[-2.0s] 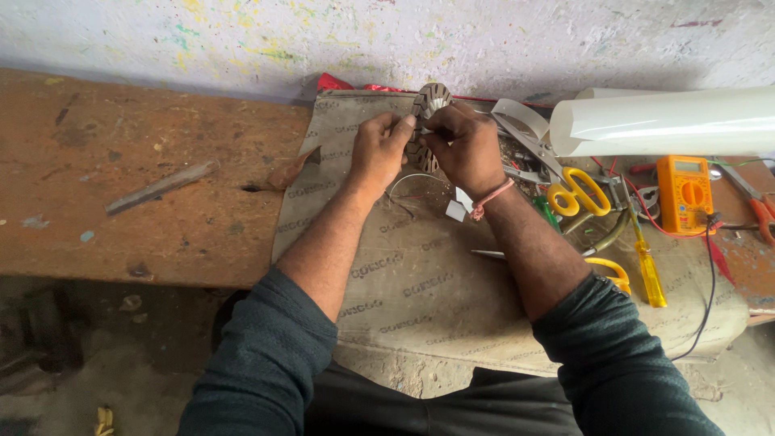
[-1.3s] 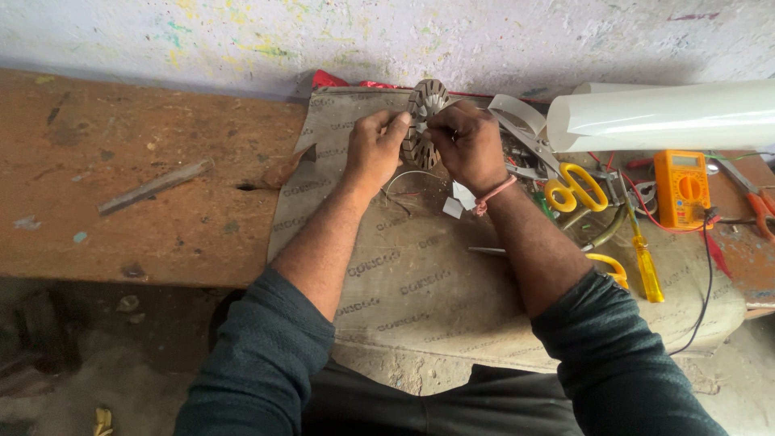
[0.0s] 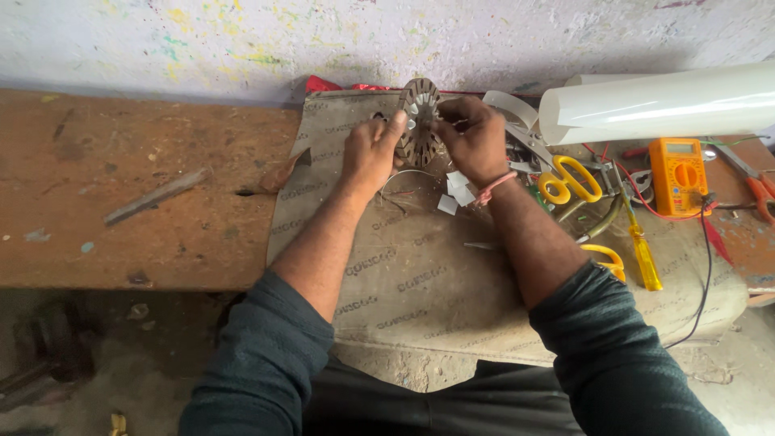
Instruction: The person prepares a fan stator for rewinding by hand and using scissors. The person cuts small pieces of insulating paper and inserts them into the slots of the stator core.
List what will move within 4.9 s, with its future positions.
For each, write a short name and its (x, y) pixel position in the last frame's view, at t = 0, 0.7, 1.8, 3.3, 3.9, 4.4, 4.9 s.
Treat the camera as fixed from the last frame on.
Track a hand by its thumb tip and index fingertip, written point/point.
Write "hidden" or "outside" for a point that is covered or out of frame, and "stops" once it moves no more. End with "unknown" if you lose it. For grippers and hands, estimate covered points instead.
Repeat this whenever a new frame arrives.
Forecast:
yellow-handled screwdriver: (639, 240) (639, 240) (530, 233) (484, 169) (473, 123) (447, 173) (458, 169)
left hand: (403, 116)/(395, 144) (405, 145)/(391, 148) (383, 114)/(389, 90) (411, 104)/(386, 122) (406, 109)/(396, 117) (404, 108)/(385, 129) (407, 108)/(387, 126)
right hand: (433, 126)/(435, 113) (467, 111)/(472, 101) (532, 207)/(509, 199) (440, 161)/(439, 147) (434, 139)/(426, 137) (425, 165)/(427, 156) (439, 157)/(443, 149)

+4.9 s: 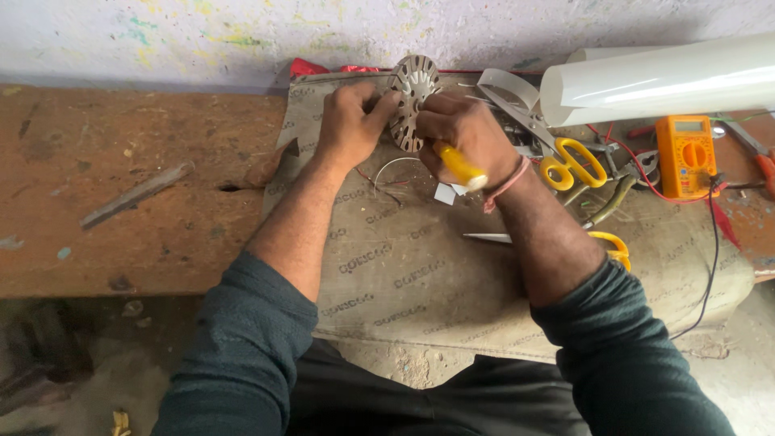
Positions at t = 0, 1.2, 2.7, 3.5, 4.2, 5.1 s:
yellow-handled screwdriver: (453, 159) (494, 80) (463, 135) (428, 47) (454, 24) (513, 117)
left hand: (397, 95)/(376, 114) (397, 85)/(380, 106) (406, 92)/(392, 98) (402, 94)/(387, 108) stops
right hand: (433, 147)/(436, 138) (442, 97)/(437, 99) (420, 130)/(422, 121) (405, 81)/(408, 87) (413, 76)/(418, 85) (459, 118)/(457, 113)

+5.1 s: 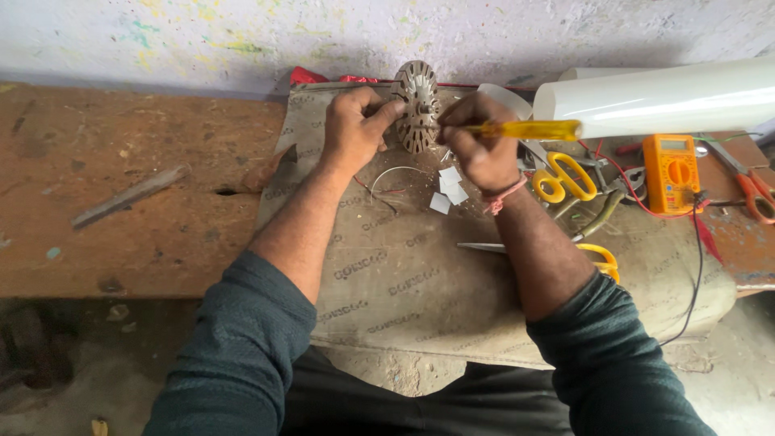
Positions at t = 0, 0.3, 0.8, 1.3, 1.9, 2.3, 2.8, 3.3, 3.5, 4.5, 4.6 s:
yellow-handled screwdriver: (515, 128) (476, 152) (460, 168) (494, 89) (493, 85) (480, 98) (486, 105) (487, 149) (465, 168) (398, 199) (429, 135)
right hand: (462, 128)/(461, 123) (434, 152)/(432, 141) (423, 150)/(423, 145) (439, 112)/(435, 117) (437, 112)/(435, 116) (424, 126)/(424, 122) (424, 126)/(423, 128) (434, 144)/(438, 140) (428, 153)/(428, 147) (391, 177)/(390, 163) (401, 141)/(400, 135)

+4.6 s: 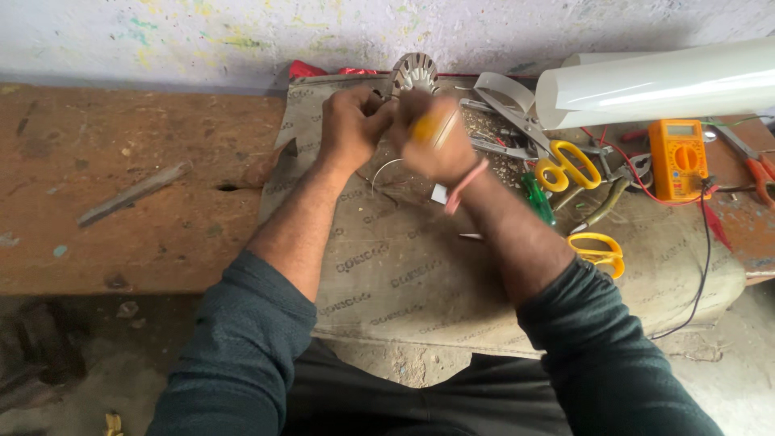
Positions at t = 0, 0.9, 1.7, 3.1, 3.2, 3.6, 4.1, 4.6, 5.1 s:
yellow-handled screwdriver: (424, 127) (463, 159) (510, 109) (461, 121) (489, 88) (450, 144) (532, 42) (543, 113) (583, 159)
left hand: (395, 106)/(379, 118) (396, 103)/(386, 109) (376, 91)/(378, 102) (396, 112)/(387, 114) (395, 113)/(385, 115) (395, 111)/(386, 113) (393, 106)/(385, 118) (369, 82)/(362, 106) (372, 87)/(365, 105)
right hand: (396, 135)/(395, 129) (420, 143)/(421, 136) (445, 115)/(444, 111) (409, 116)/(419, 114) (425, 100)/(424, 99) (421, 118)/(417, 113) (509, 66)/(509, 69) (563, 149)/(550, 127) (604, 182)/(597, 177)

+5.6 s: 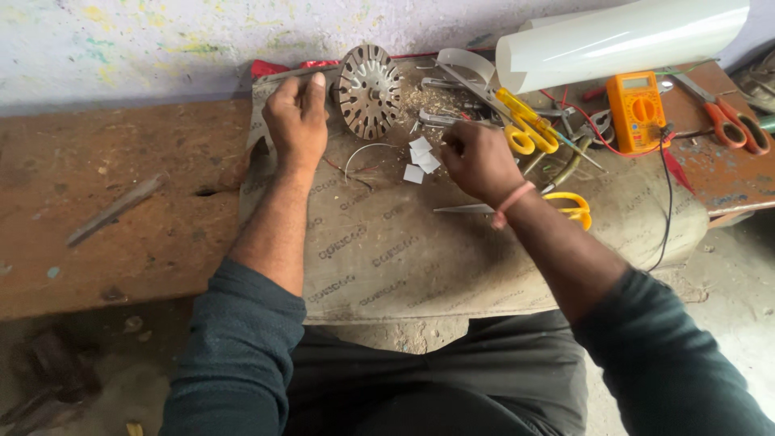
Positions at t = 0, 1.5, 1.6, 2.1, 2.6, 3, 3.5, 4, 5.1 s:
small white insulating paper square: (413, 174) (431, 200) (431, 198) (431, 201) (430, 201) (430, 203) (427, 202) (429, 199) (431, 193)
left hand: (319, 75)/(316, 100) (426, 195)/(422, 190) (427, 196)/(420, 189) (423, 196)/(418, 190) (422, 198)/(419, 193) (421, 199)/(419, 197) (414, 202)/(417, 203) (427, 209)/(421, 201) (432, 215)/(421, 203)
right hand: (439, 149)/(441, 139) (481, 186)/(488, 180) (464, 190)/(467, 185) (438, 201)/(429, 186) (436, 200)/(428, 189) (437, 200)/(430, 193) (447, 209)/(432, 199) (479, 181)/(476, 168) (440, 195)/(449, 193)

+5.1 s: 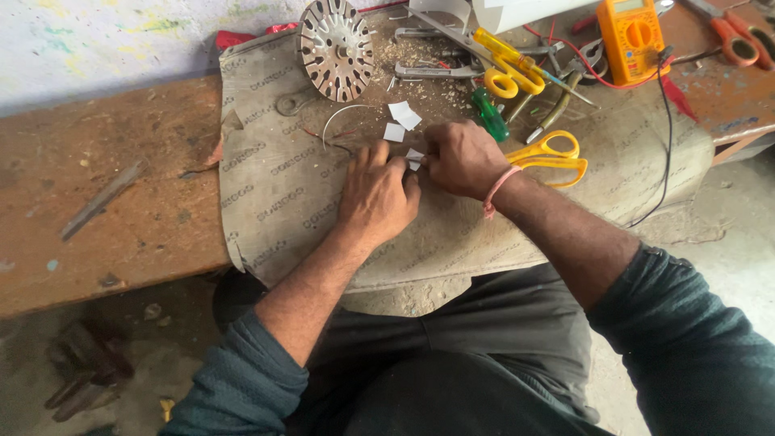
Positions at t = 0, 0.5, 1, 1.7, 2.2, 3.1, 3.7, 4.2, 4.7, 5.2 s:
large yellow-handled scissors: (489, 57) (489, 57) (489, 57) (489, 57) (489, 57) (489, 57) (484, 60) (473, 73) (457, 44) (390, 61)
small white insulating paper square: (414, 159) (415, 157) (411, 158) (411, 154) (415, 156) (334, 95) (277, 52) (295, 55) (301, 57) (300, 58)
left hand: (414, 181)/(402, 170) (415, 179)/(405, 168) (415, 166)/(395, 157) (392, 179)/(403, 136) (396, 175)/(402, 144) (316, 67)/(311, 70) (283, 53)/(266, 41) (290, 59)/(280, 42) (297, 62)/(293, 58) (296, 61)/(294, 60)
right hand: (423, 160)/(433, 157) (431, 157)/(435, 148) (433, 162)/(432, 154) (414, 165)/(412, 156) (436, 179)/(424, 171) (502, 88)/(515, 74) (499, 77)/(502, 55) (491, 83)/(488, 60) (481, 60)/(472, 31) (404, 107)/(400, 54)

